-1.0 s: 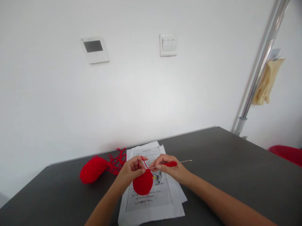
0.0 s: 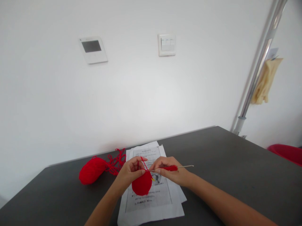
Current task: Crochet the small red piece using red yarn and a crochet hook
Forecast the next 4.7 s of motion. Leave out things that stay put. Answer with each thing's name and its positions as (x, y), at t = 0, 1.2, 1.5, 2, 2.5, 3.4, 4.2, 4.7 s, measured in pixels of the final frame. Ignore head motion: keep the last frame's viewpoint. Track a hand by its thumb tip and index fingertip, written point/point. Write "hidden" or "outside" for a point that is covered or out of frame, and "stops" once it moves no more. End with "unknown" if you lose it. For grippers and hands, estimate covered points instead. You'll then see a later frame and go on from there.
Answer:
small round red crochet piece: (142, 183) (152, 179) (152, 178) (144, 173) (144, 184) (146, 182) (152, 178) (143, 185)
red-handled metal crochet hook: (171, 168) (170, 185) (165, 185) (168, 172) (170, 171) (169, 172) (164, 187) (168, 180)
left hand: (147, 171)/(147, 161) (153, 167)/(150, 157) (152, 166)/(148, 154) (144, 166)/(145, 155) (147, 174)/(149, 162) (152, 171)/(151, 157) (154, 166)/(149, 155) (149, 176)/(153, 160)
right hand: (155, 170)/(154, 172) (155, 177)/(150, 175) (153, 174)/(151, 173) (154, 171)/(152, 172) (154, 173)/(152, 173) (154, 172)/(151, 172) (152, 173)/(150, 173) (153, 176)/(151, 176)

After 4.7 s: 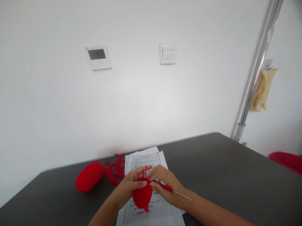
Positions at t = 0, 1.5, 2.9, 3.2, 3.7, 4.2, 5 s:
small round red crochet piece: (142, 194) (130, 188) (131, 189) (138, 189) (143, 192) stops
red-handled metal crochet hook: (168, 188) (171, 191) (170, 178) (170, 172) (170, 189) (170, 179) (172, 174)
left hand: (149, 184)/(153, 167) (139, 181)/(144, 170) (139, 183)/(141, 177) (143, 182)/(142, 179) (149, 183)/(149, 175) (149, 177)/(149, 169) (148, 178)/(147, 169)
right hand: (153, 184)/(150, 184) (153, 191)/(149, 189) (153, 181)/(152, 183) (156, 171)/(154, 175) (155, 185)/(150, 185) (154, 179)/(152, 179) (156, 177)/(154, 178)

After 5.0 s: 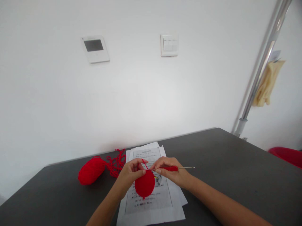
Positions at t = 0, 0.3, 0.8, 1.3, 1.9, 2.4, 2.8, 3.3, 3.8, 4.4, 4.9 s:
small round red crochet piece: (145, 184) (145, 183) (148, 183) (150, 179) (150, 178) (143, 175) (144, 186) (145, 179) (152, 175) (146, 188) (137, 181)
red-handled metal crochet hook: (172, 168) (173, 170) (170, 178) (170, 182) (166, 183) (167, 171) (170, 170) (171, 172) (168, 182) (167, 181) (170, 184)
left hand: (148, 171)/(148, 163) (148, 171)/(148, 163) (147, 172)/(150, 170) (151, 169)/(148, 157) (150, 168)/(148, 156) (144, 168)/(145, 159) (147, 177)/(150, 165) (146, 171)/(148, 162) (151, 168)/(149, 160) (152, 177)/(156, 166) (145, 172)/(147, 162)
right hand: (157, 171)/(154, 172) (157, 171)/(154, 173) (155, 175)/(153, 178) (155, 177)/(152, 174) (153, 174)/(152, 174) (154, 171)/(152, 172) (154, 173)/(152, 173) (154, 172)/(152, 173) (156, 171)/(154, 171) (152, 179)/(150, 179) (154, 180)/(150, 179)

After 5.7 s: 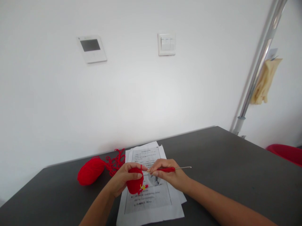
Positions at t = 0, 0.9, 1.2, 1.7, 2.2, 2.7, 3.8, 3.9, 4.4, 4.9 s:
small round red crochet piece: (135, 181) (143, 178) (144, 181) (144, 181) (146, 180) (148, 177) (144, 173) (144, 173) (145, 180) (146, 180)
red-handled metal crochet hook: (169, 169) (169, 165) (170, 164) (171, 166) (170, 172) (168, 179) (166, 174) (166, 172) (168, 167) (170, 177)
left hand: (142, 176)/(145, 170) (147, 168)/(148, 165) (146, 169)/(147, 167) (147, 170)/(148, 167) (147, 169)/(147, 172) (148, 168)/(148, 160) (143, 167)/(147, 162) (143, 168)/(147, 163) (146, 172)/(148, 168) (147, 173)/(149, 173)
right hand: (153, 173)/(152, 174) (154, 166)/(153, 168) (155, 166)/(155, 167) (156, 168)/(153, 169) (155, 170)/(153, 173) (153, 175)/(151, 172) (153, 172)/(151, 172) (153, 171)/(152, 172) (153, 170)/(152, 171) (153, 177)/(150, 177)

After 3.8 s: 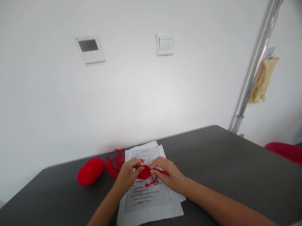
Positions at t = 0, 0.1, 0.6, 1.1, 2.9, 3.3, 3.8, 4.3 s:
small round red crochet piece: (144, 173) (144, 173) (144, 179) (145, 180) hidden (135, 182) (131, 183) (131, 183)
red-handled metal crochet hook: (165, 173) (165, 171) (167, 167) (169, 176) stops
left hand: (143, 167)/(146, 162) (143, 167)/(146, 162) (146, 171)/(147, 168) (147, 172)/(148, 173) unknown
right hand: (152, 171)/(150, 172) (153, 170)/(152, 172) (152, 169)/(152, 170) (153, 177)/(150, 177) (154, 173)/(150, 173) (153, 177)/(149, 175) (152, 179)/(149, 178) (152, 179)/(149, 179)

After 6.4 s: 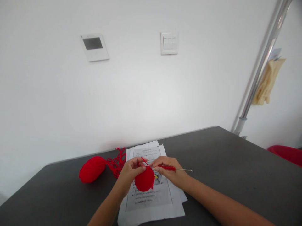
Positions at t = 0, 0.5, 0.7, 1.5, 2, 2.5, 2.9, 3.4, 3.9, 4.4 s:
small round red crochet piece: (144, 179) (144, 178) (144, 180) (150, 177) (151, 178) (152, 177) (150, 176) (146, 173) (143, 181) (146, 185)
red-handled metal crochet hook: (170, 168) (172, 166) (172, 170) (169, 178) (170, 177) (166, 186) (166, 180) (167, 178) (168, 165) (169, 180)
left hand: (148, 167)/(147, 161) (147, 168)/(146, 162) (147, 168)/(147, 161) (150, 167)/(149, 157) (152, 167)/(149, 158) (151, 164)/(149, 156) (150, 166)/(148, 153) (145, 166)/(146, 155) (146, 171)/(148, 163) (148, 176)/(150, 169)
right hand: (155, 168)/(153, 169) (156, 168)/(153, 170) (156, 169)/(153, 171) (155, 173)/(153, 173) (156, 174)/(153, 173) (153, 173)/(150, 171) (154, 173)/(151, 172) (154, 174)/(151, 174) (154, 168)/(154, 170) (155, 180)/(150, 179)

